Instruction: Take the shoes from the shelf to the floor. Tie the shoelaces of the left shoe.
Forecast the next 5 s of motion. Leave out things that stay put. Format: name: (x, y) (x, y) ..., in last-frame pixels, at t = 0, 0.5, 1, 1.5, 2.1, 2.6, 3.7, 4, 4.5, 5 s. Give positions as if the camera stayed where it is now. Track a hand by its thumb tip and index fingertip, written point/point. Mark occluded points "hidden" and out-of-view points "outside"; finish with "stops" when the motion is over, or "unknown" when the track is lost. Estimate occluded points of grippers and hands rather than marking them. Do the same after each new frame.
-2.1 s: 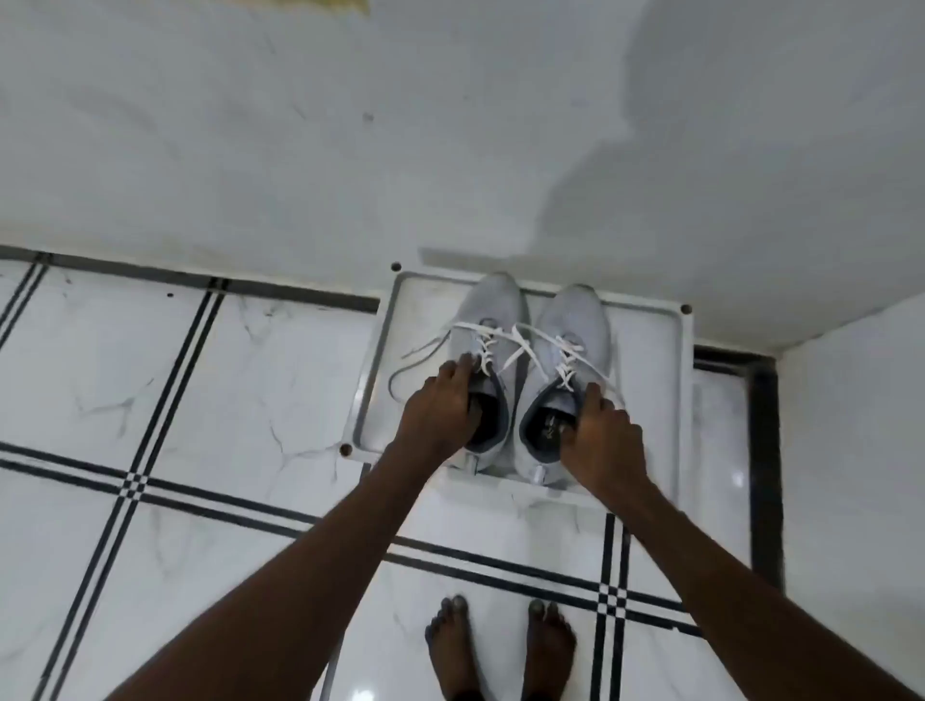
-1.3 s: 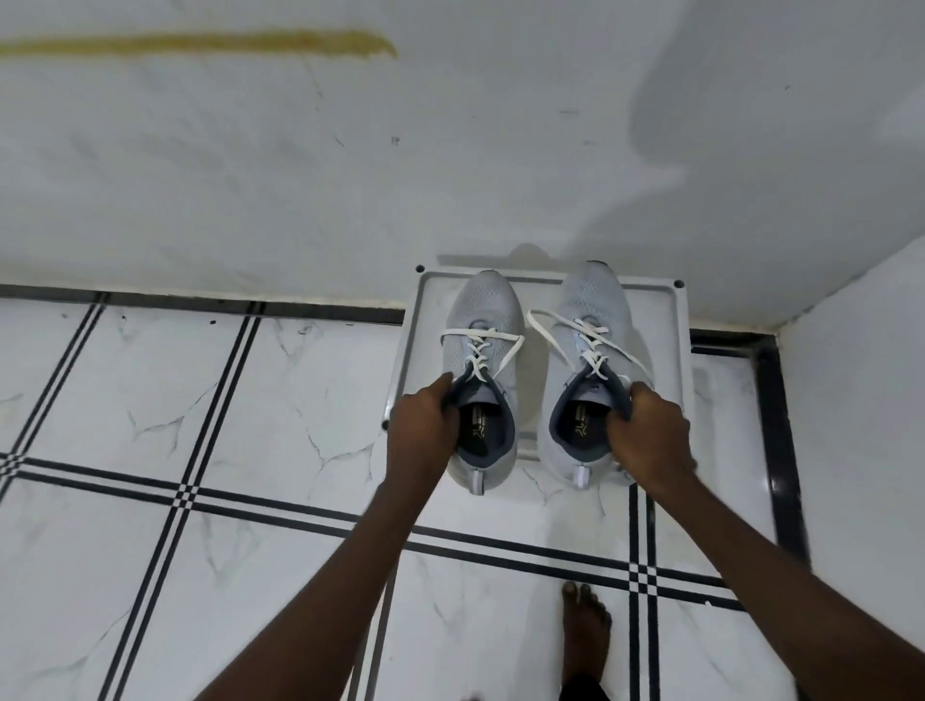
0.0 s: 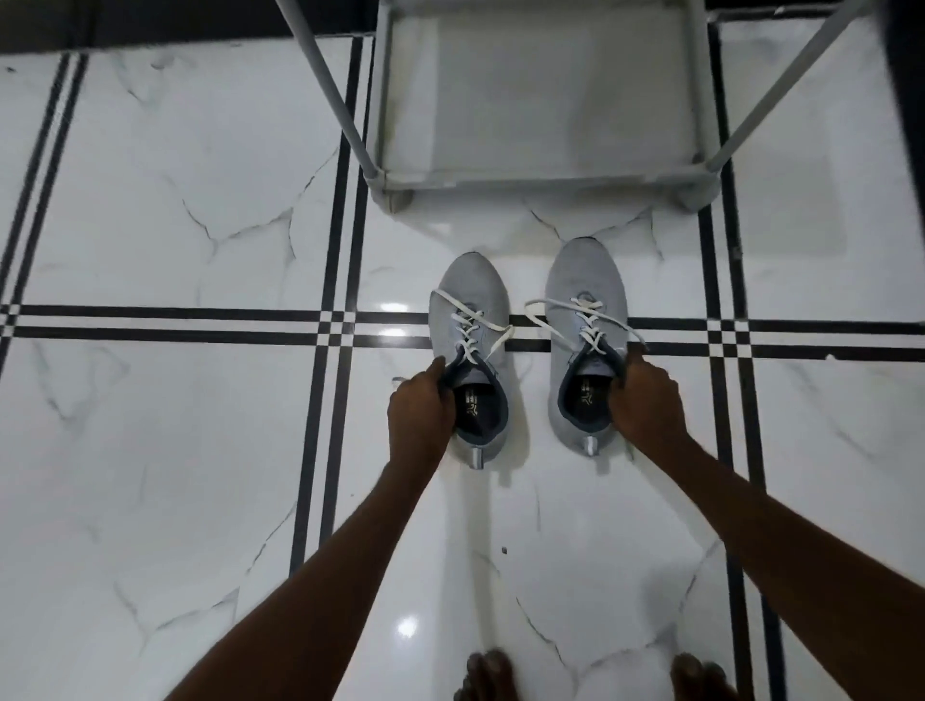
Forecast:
gray sneaker with white laces: (471, 357) (432, 341) (414, 346) (421, 345) (416, 348) (411, 353) (408, 358) (405, 362) (408, 358) (411, 355)
left hand: (439, 388)/(445, 357) (407, 368)/(406, 350) (373, 324)/(371, 341) (407, 352)/(397, 344) (357, 357)/(370, 356) (356, 334)/(350, 360) (403, 286)/(406, 315) (392, 303)/(387, 317) (372, 277)/(379, 274) (326, 331)/(334, 336)
right hand: (623, 384)/(630, 370) (477, 360)/(464, 314) (424, 315)/(447, 327) (446, 340)/(465, 343) (464, 328)/(470, 341) (458, 324)/(468, 325) (422, 305)/(424, 319) (411, 309)/(418, 322) (425, 305)/(396, 304) (473, 262)/(483, 289)

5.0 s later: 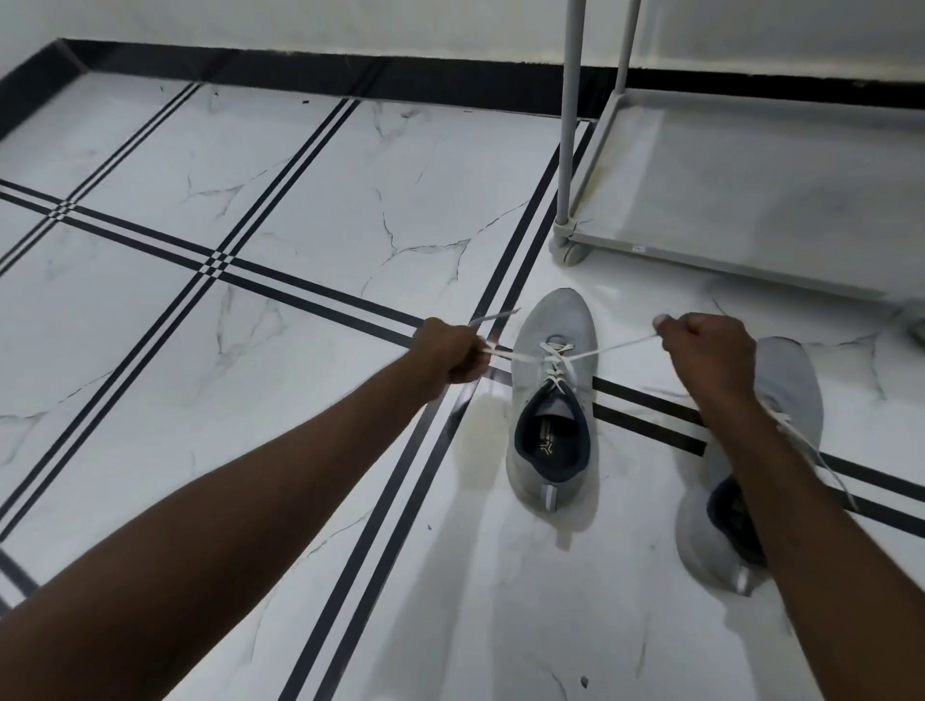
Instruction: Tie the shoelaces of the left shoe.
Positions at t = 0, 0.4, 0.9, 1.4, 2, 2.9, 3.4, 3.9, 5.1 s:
left hand: (475, 345)/(482, 352) (528, 385)/(530, 376) (493, 388)/(495, 388) (462, 402)/(472, 408) (533, 344)/(539, 348) (552, 361)/(552, 361) (554, 362)/(564, 367) (548, 377)/(542, 371) (489, 402)/(509, 395)
right hand: (659, 321)/(661, 352) (585, 393)/(580, 388) (616, 389)/(618, 408) (625, 409)/(621, 420) (602, 371)/(587, 371) (563, 367)/(557, 344) (564, 377)/(568, 369) (567, 374)/(565, 374) (596, 395)/(606, 405)

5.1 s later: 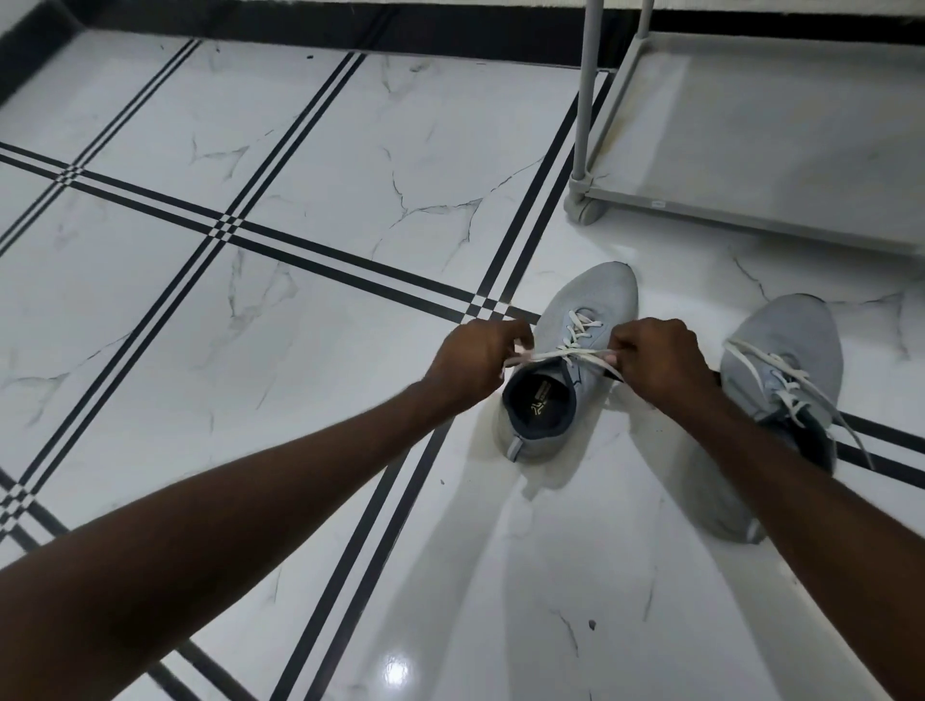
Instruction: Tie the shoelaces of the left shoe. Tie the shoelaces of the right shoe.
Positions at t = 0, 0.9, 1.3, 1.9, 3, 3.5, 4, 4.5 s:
gray sneaker with white laces: (568, 360) (568, 364) (569, 365) (573, 367) (593, 368) stops
left hand: (502, 359)/(523, 352) (473, 372)/(488, 383) (536, 348)/(531, 334) (551, 357)/(529, 363) (758, 419)/(767, 385) (726, 386)/(720, 394) (676, 379)/(681, 387) (774, 346)/(746, 375)
right hand: (610, 352)/(620, 363) (619, 351)/(629, 369) (603, 338)/(611, 358) (581, 365)/(598, 372) (829, 429)/(825, 427) (833, 432)/(850, 464) (871, 444)/(859, 450) (864, 424)/(839, 417)

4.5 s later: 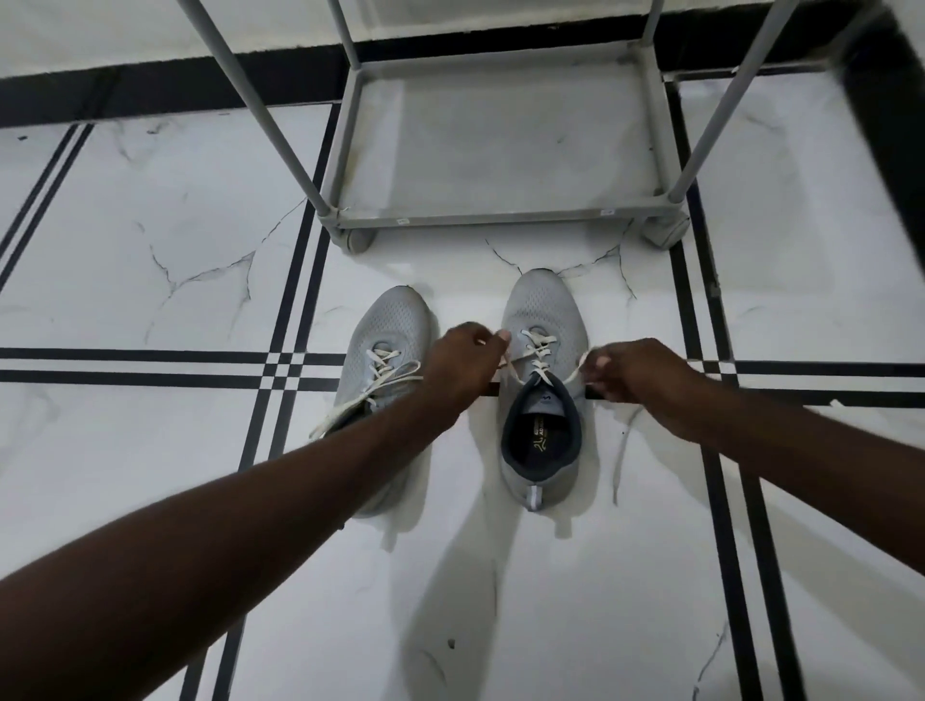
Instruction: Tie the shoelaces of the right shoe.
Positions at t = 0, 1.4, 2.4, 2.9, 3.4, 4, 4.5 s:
gray sneaker with white laces: (542, 387) (545, 391) (524, 379) (522, 382) (525, 388) (516, 391) (515, 388)
left hand: (508, 328)/(501, 359) (550, 328)/(554, 317) (510, 381)/(500, 370) (488, 370)/(493, 368) (446, 397)/(468, 395) (458, 352)/(460, 363) (504, 337)/(509, 337)
right hand: (596, 369)/(578, 370) (552, 342)/(536, 346) (563, 380)/(558, 362) (542, 368)/(542, 363) (581, 381)/(588, 387) (586, 371)/(582, 385) (528, 360)/(531, 363)

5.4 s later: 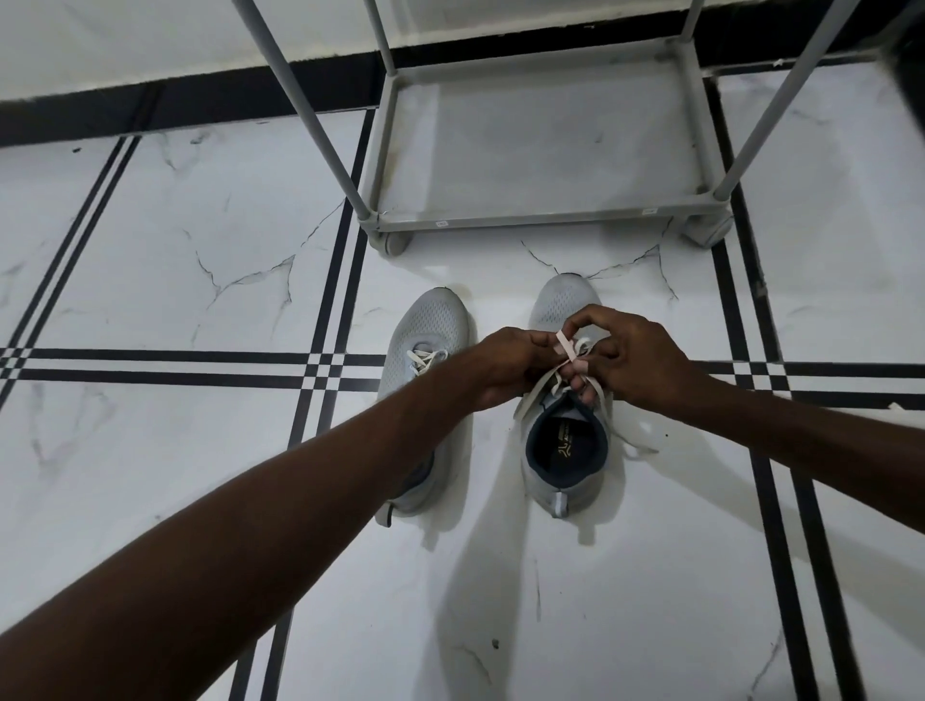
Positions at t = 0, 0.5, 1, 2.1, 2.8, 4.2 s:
gray sneaker with white laces: (565, 395) (566, 394) (570, 394) (576, 396) (586, 392) (580, 382)
left hand: (562, 359)/(577, 360) (572, 357)/(577, 360) (575, 367)/(562, 354) (536, 395)/(544, 382) (515, 407)/(520, 418) (577, 365)/(546, 354)
right hand: (582, 360)/(566, 339) (584, 371)/(583, 353) (592, 366)/(566, 368) (616, 386)/(614, 377) (624, 379)/(644, 390) (600, 375)/(613, 372)

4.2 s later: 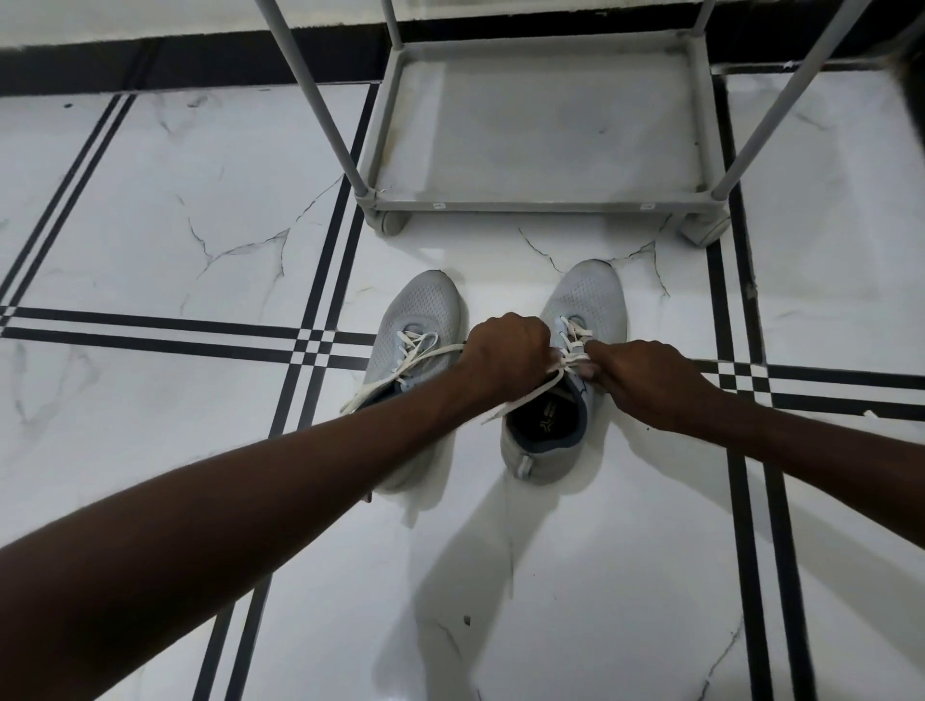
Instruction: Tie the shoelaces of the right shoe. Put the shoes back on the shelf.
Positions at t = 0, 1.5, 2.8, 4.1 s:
gray sneaker with white laces: (412, 376) (403, 384) (313, 176) outside
gray sneaker with white laces: (567, 371) (561, 380) (554, 142) outside
left hand: (564, 355)/(535, 342) (458, 349)/(430, 289) (205, 263)/(235, 231) outside
right hand: (586, 366)/(599, 364) (577, 398)/(622, 381) (660, 238)/(685, 225) outside

